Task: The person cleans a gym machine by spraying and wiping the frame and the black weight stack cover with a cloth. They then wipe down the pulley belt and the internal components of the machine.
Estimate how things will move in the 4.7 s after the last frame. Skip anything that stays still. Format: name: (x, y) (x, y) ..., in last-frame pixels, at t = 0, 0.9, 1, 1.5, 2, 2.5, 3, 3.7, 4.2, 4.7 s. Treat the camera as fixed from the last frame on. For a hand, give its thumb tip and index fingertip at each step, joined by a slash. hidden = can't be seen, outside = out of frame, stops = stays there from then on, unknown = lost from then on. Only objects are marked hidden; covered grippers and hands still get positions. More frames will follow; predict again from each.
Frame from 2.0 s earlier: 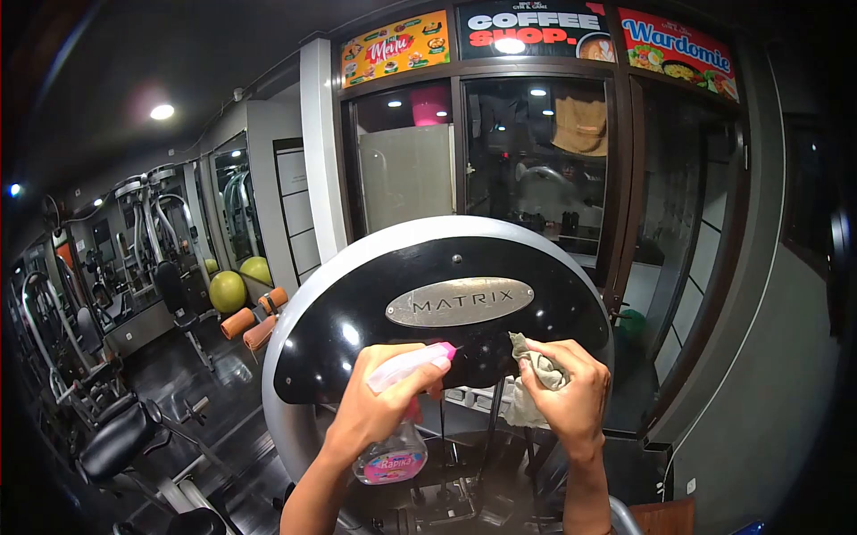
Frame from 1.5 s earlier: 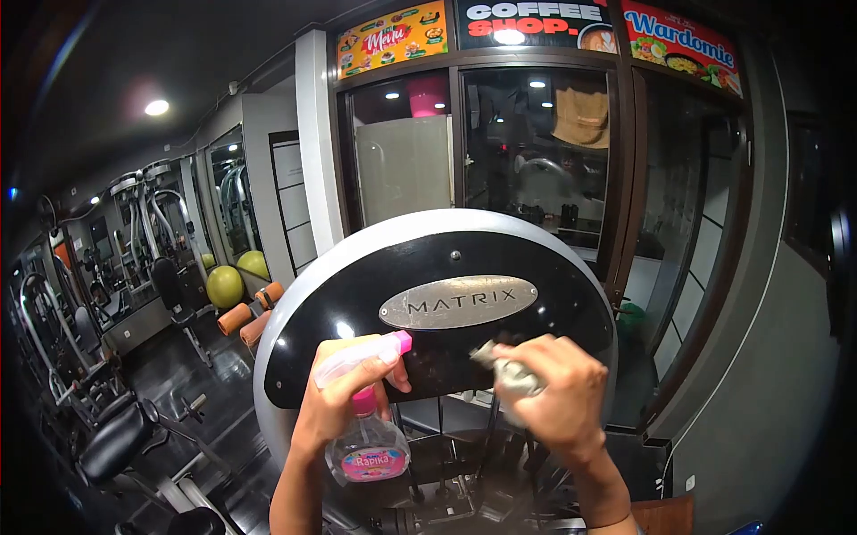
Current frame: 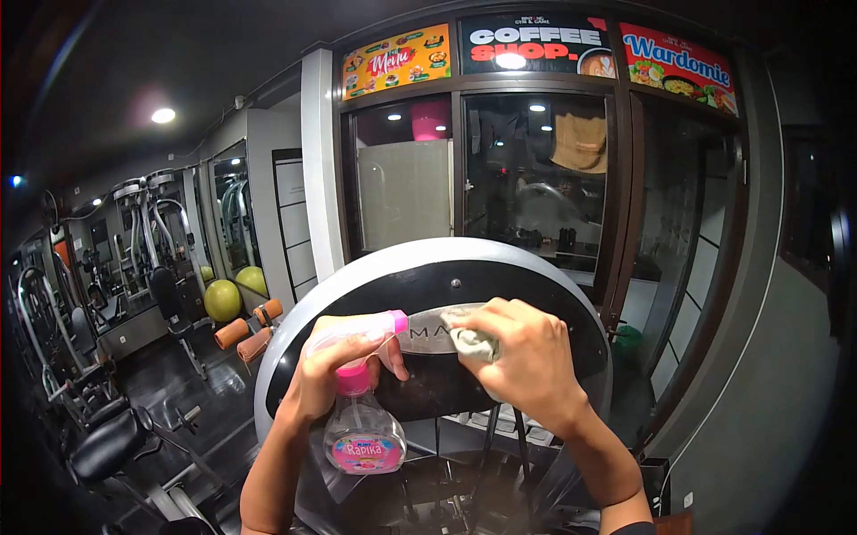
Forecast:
clear spray bottle with pink nozzle: (360, 405) (351, 389) (351, 389) (352, 367) (369, 350) (370, 354) (371, 361) (423, 380) (415, 387) (416, 391)
pale grey-green cloth: (475, 345) (520, 321) (509, 313) (517, 306) (500, 290) (464, 273) (505, 270) (513, 286) (534, 303) (537, 327)
left hand: (375, 332)/(397, 356) (376, 300)/(392, 339) (377, 299)/(394, 332) (372, 266)/(387, 308) (396, 248)/(406, 290) (401, 252)/(404, 298) (399, 256)/(406, 301) (462, 285)/(456, 322) (442, 300)/(447, 325) (431, 306)/(440, 332)
right hand: (467, 345)/(463, 322) (506, 306)/(503, 293) (491, 296)/(488, 278) (497, 288)/(504, 274) (478, 269)/(483, 251) (439, 248)/(440, 235) (482, 244)/(479, 232) (485, 256)/(491, 243) (520, 279)/(520, 267) (522, 307)/(522, 294)

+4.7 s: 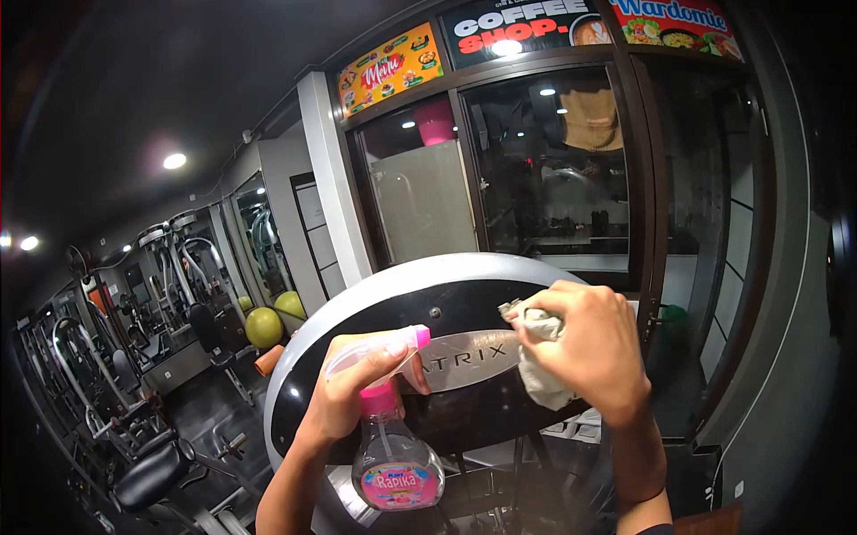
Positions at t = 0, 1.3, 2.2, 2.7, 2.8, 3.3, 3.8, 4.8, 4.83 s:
clear spray bottle with pink nozzle: (390, 436) (400, 480) (392, 491) (408, 492) (412, 492) (451, 486) (453, 476) (406, 426) (405, 425)
pale grey-green cloth: (540, 350) (543, 388) (521, 443) (509, 455) (541, 445) (548, 444) (579, 420) (573, 383) (572, 382)
left hand: (396, 347)/(421, 369) (417, 412)/(437, 416) (414, 434)/(427, 437) (434, 426)/(444, 429) (437, 427)/(445, 430) (498, 415)/(490, 429) (497, 393)/(493, 405) (419, 323)/(435, 355) (418, 324)/(435, 356)
right hand: (520, 329)/(519, 313) (523, 371)/(523, 353) (510, 443)/(504, 421) (499, 455)/(492, 433) (529, 446)/(526, 424) (534, 442)/(530, 420) (566, 410)/(573, 381) (557, 371)/(561, 346) (551, 367)/(556, 343)

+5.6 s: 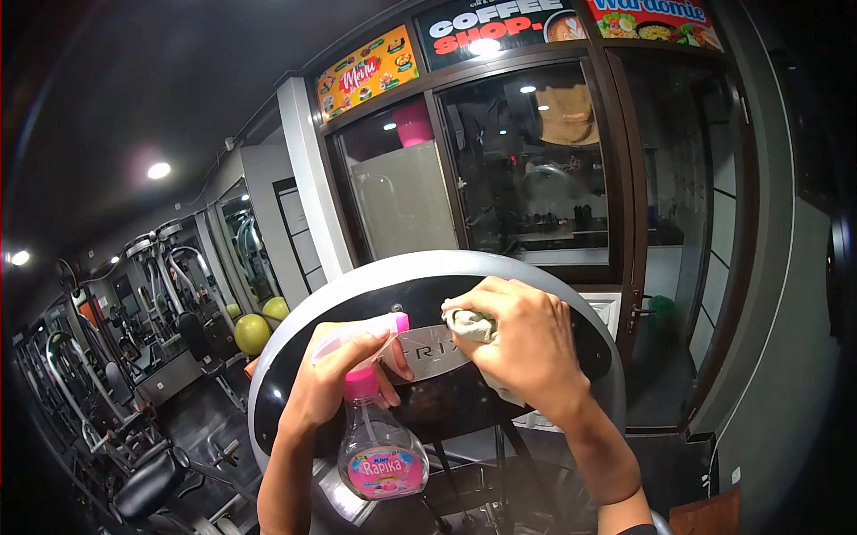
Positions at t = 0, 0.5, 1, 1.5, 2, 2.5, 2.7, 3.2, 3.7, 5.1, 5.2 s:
clear spray bottle with pink nozzle: (374, 423) (366, 386) (366, 388) (366, 384) (372, 390) (374, 395) (375, 400) (404, 443) (400, 458) (416, 462) (417, 462)
pale grey-green cloth: (478, 336) (485, 317) (479, 304) (495, 294) (527, 300) (494, 302) (535, 325) (527, 345) (538, 373) (509, 431) (516, 432)
left hand: (379, 326)/(400, 359) (374, 281)/(393, 321) (383, 288)/(398, 325) (376, 282)/(396, 317) (382, 288)/(398, 326) (384, 292)/(401, 329) (380, 298)/(399, 340) (417, 349)/(433, 368) (412, 376)/(433, 383) (436, 398)/(441, 412) (433, 400)/(439, 411)
right hand: (464, 324)/(459, 309) (467, 302)/(463, 287) (459, 285)/(454, 270) (465, 264)/(466, 252) (504, 265)/(515, 252) (474, 279)/(478, 263) (518, 296)/(523, 283) (507, 320)/(511, 305) (517, 355)/(519, 338) (494, 423)/(495, 398) (500, 430)/(501, 404)

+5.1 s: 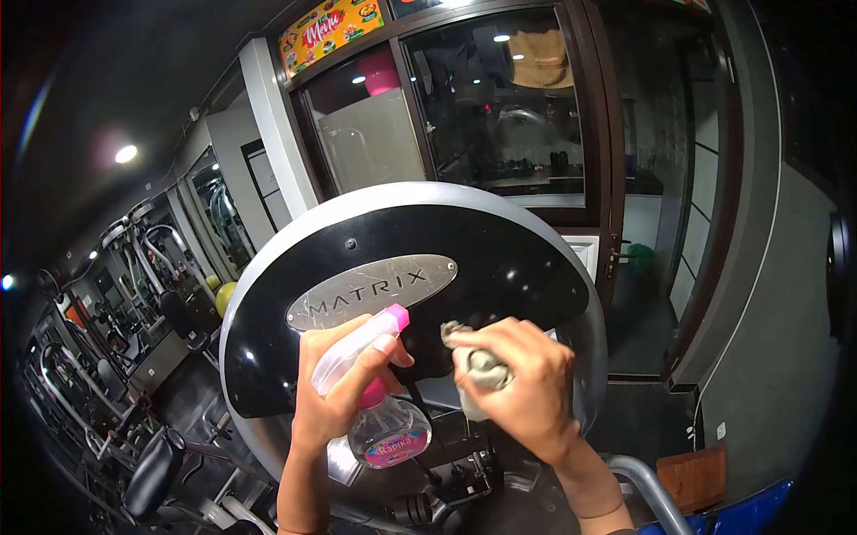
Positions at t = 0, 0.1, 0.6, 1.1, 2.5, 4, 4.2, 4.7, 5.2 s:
clear spray bottle with pink nozzle: (379, 408) (380, 409) (407, 415) (423, 421) (417, 390) (398, 363) (398, 364) (415, 351) (428, 351)
pale grey-green cloth: (479, 372) (488, 374) (493, 381) (510, 380) (526, 325) (492, 249) (527, 262) (502, 237) (497, 223)
left hand: (394, 335)/(403, 352) (390, 338)/(402, 352) (420, 341)/(426, 357) (445, 341)/(445, 365) (459, 321)/(456, 319) (410, 263)/(420, 284) (410, 262)/(420, 289) (428, 242)/(434, 275) (438, 246)/(446, 278)
right hand: (464, 364)/(462, 336) (471, 372)/(469, 342) (477, 373)/(475, 348) (499, 369)/(498, 346) (507, 315)/(508, 293) (469, 223)/(475, 212) (505, 231)/(504, 220) (477, 200)/(484, 189) (477, 188)/(485, 181)

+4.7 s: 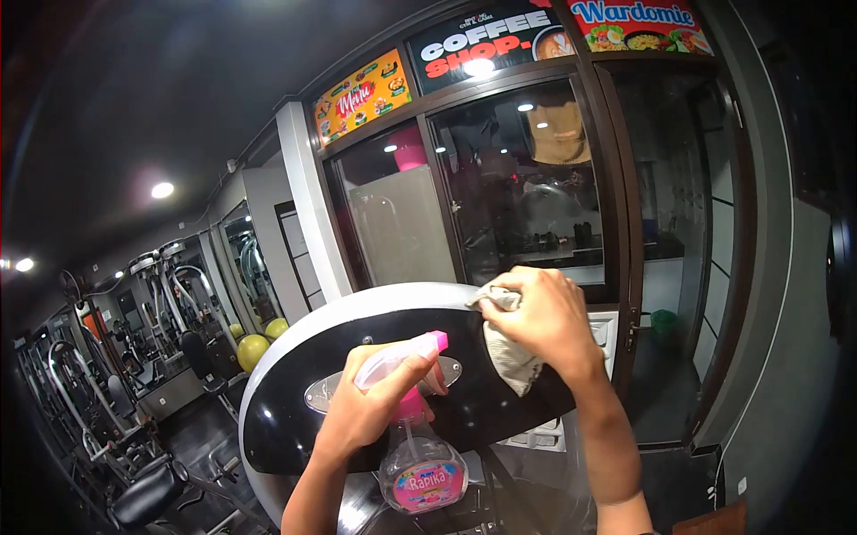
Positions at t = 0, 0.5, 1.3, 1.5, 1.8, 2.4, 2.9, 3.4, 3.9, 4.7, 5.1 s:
clear spray bottle with pink nozzle: (415, 439) (426, 440) (433, 444) (434, 444) (434, 447) (443, 473) (443, 473) (444, 475) (463, 467) (478, 445) (478, 446)
pale grey-green cloth: (508, 334) (504, 320) (529, 366) (536, 370) (517, 398) (539, 433) (542, 444) (544, 444) (551, 438) (563, 382) (577, 383)
left hand: (432, 348)/(439, 373) (441, 351)/(449, 376) (447, 360)/(452, 382) (449, 360)/(453, 382) (450, 364)/(456, 384) (466, 403)/(468, 422) (464, 419)/(463, 434) (466, 419)/(463, 434) (481, 402)/(478, 420) (499, 370)/(499, 390) (497, 373)/(496, 394)
right hand: (485, 300)/(493, 287) (487, 287)/(496, 278) (513, 346)/(521, 331) (517, 349)/(521, 335) (500, 388)/(505, 369) (530, 421)/(528, 405) (533, 440)/(533, 420) (534, 439)/(540, 419) (539, 431)/(547, 412) (546, 360)/(552, 346) (566, 361)/(566, 350)

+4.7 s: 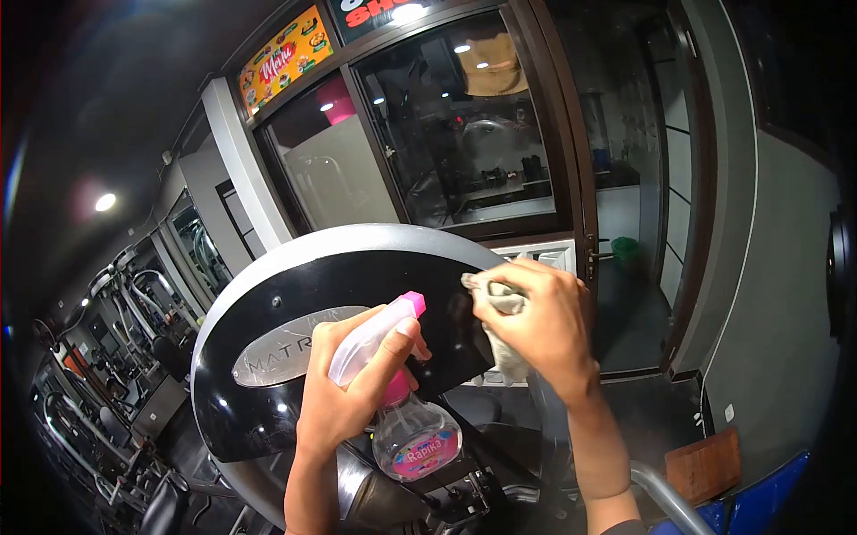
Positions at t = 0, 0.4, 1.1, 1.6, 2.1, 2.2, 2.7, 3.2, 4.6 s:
clear spray bottle with pink nozzle: (403, 407) (403, 407) (416, 404) (445, 418) (466, 411) (468, 413) (469, 416) (470, 423) (509, 450)
pale grey-green cloth: (503, 321) (521, 320) (512, 285) (539, 304) (521, 307) (542, 327) (527, 361) (531, 380) (580, 388)
left hand: (410, 316)/(420, 338) (409, 319)/(418, 344) (420, 318)/(424, 340) (465, 348)/(458, 368) (487, 345)/(475, 367) (488, 348)/(476, 370) (493, 357)/(477, 375) (489, 362)/(477, 381) (528, 413)/(532, 419)
right hand: (479, 298)/(484, 281) (505, 296)/(503, 284) (487, 250)/(486, 240) (520, 266)/(527, 258) (503, 286)/(507, 272) (530, 304)/(535, 291) (514, 360)/(516, 332) (522, 373)/(525, 354) (577, 357)/(585, 358)

